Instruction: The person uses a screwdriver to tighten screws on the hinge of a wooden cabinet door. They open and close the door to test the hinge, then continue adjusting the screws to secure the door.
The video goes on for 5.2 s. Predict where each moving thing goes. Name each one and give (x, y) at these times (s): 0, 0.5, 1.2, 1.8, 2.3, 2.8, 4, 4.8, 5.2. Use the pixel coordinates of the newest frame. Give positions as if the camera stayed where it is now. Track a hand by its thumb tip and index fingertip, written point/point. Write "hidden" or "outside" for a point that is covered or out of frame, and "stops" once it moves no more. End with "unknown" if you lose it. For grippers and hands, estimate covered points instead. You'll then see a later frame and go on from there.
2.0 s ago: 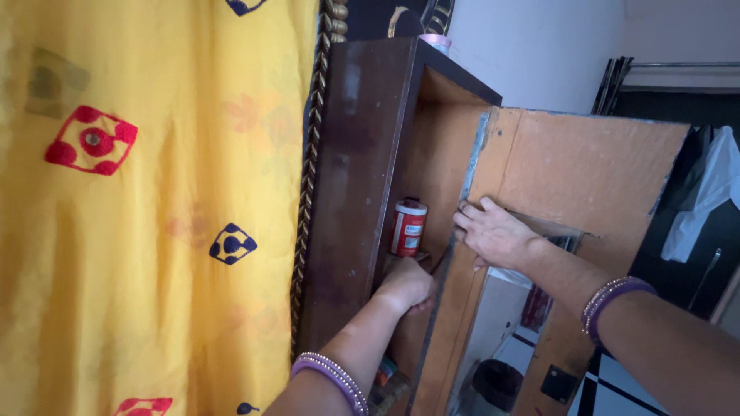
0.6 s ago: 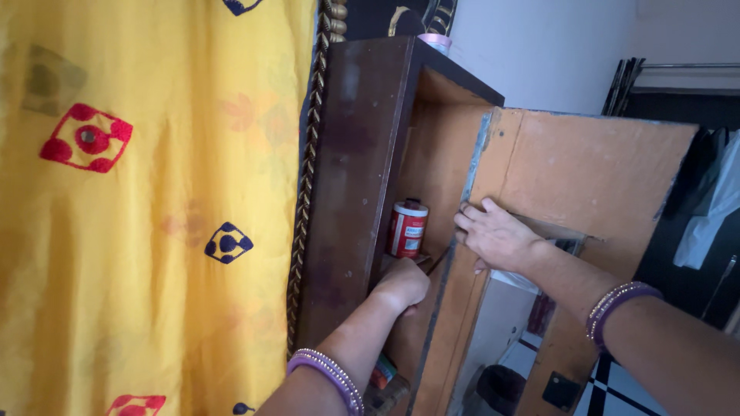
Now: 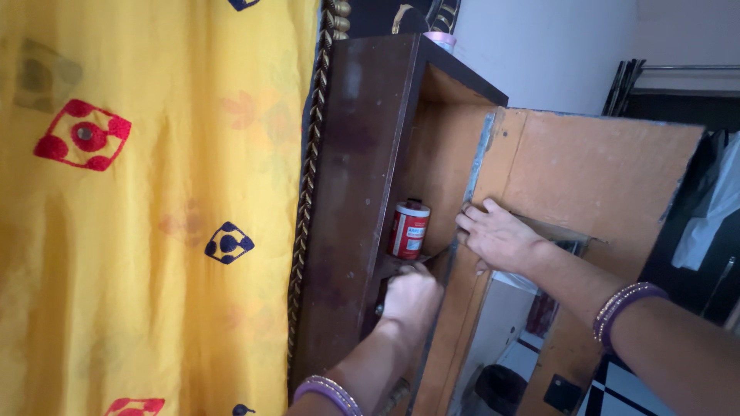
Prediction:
black-handled screwdriver: (421, 265) (434, 281) (434, 266) (436, 272) (430, 273) (431, 266) (432, 268) (424, 265) (427, 273)
left hand: (422, 293)/(417, 287) (434, 287)/(440, 292) (430, 281)/(429, 282) (438, 281)/(437, 290) (425, 281)/(431, 288) (422, 277)/(426, 287) (425, 279)/(423, 279) (420, 294)/(418, 292) (421, 288)/(419, 289)

